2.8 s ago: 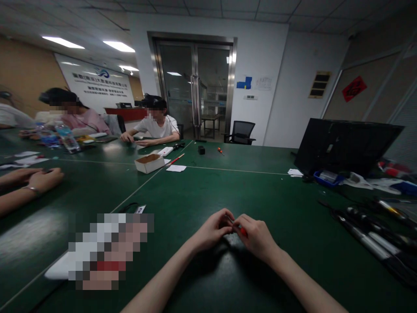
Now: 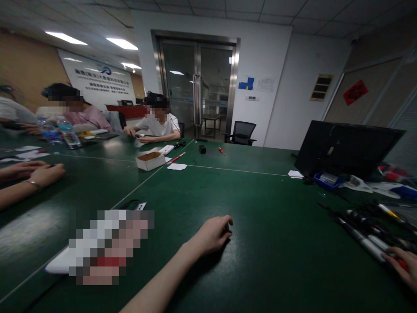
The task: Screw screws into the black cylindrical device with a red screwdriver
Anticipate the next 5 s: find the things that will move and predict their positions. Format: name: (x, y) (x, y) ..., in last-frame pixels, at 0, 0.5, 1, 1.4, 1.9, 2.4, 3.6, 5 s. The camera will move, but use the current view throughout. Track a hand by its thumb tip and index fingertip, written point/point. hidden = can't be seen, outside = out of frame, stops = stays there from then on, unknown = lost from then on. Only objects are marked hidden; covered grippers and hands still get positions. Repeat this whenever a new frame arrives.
red screwdriver: (400, 262) (393, 260) (338, 244) (265, 233) (249, 227) (256, 234) (228, 200) (230, 202)
black and silver cylindrical device: (373, 250) (373, 249) (323, 237) (253, 232) (225, 235) (225, 232) (220, 232) (220, 233)
left hand: (229, 237)/(233, 229) (229, 237)/(233, 228) (230, 237)/(233, 231) (235, 236)/(234, 228) (226, 249)/(229, 229) (227, 243)/(228, 229) (226, 239)/(228, 231) (230, 239)/(229, 238)
right hand: (386, 256)/(386, 258) (375, 253)/(385, 263) (325, 244)/(326, 243) (262, 242)/(258, 234) (242, 243)/(238, 228) (254, 240)/(252, 243) (220, 201)/(229, 196) (225, 201)/(229, 196)

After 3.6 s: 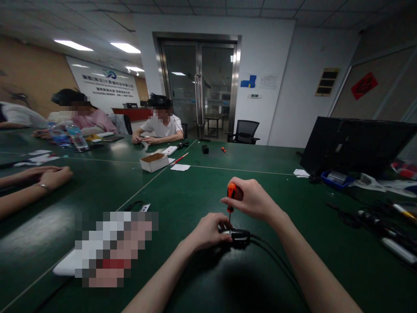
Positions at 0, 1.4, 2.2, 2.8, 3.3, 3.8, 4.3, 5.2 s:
red screwdriver: (231, 202) (234, 204) (234, 208) (235, 210) (236, 212) stops
left hand: (230, 241)/(232, 232) (234, 241)/(233, 240) (234, 243)/(237, 241) (232, 242)/(237, 238) (234, 242)/(236, 238) stops
right hand: (223, 202)/(232, 197) (228, 202)/(232, 197) (231, 210)/(228, 202) (228, 213)/(232, 207) (231, 211)/(235, 208) (234, 210)/(233, 206) (235, 212)/(230, 208) (232, 213)/(235, 208)

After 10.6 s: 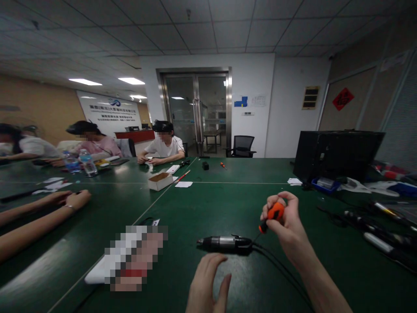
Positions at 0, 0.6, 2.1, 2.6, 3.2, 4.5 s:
red screwdriver: (268, 221) (254, 211) (241, 218) (239, 219) (237, 221) (238, 224)
left hand: (223, 276)/(226, 262) (232, 252)/(235, 238) (235, 253)/(238, 246) (235, 253)/(236, 250) stops
right hand: (266, 219)/(277, 199) (257, 199)/(260, 196) (239, 215)/(240, 202) (237, 216)/(237, 203) (235, 221)/(233, 203) (233, 221)/(232, 207)

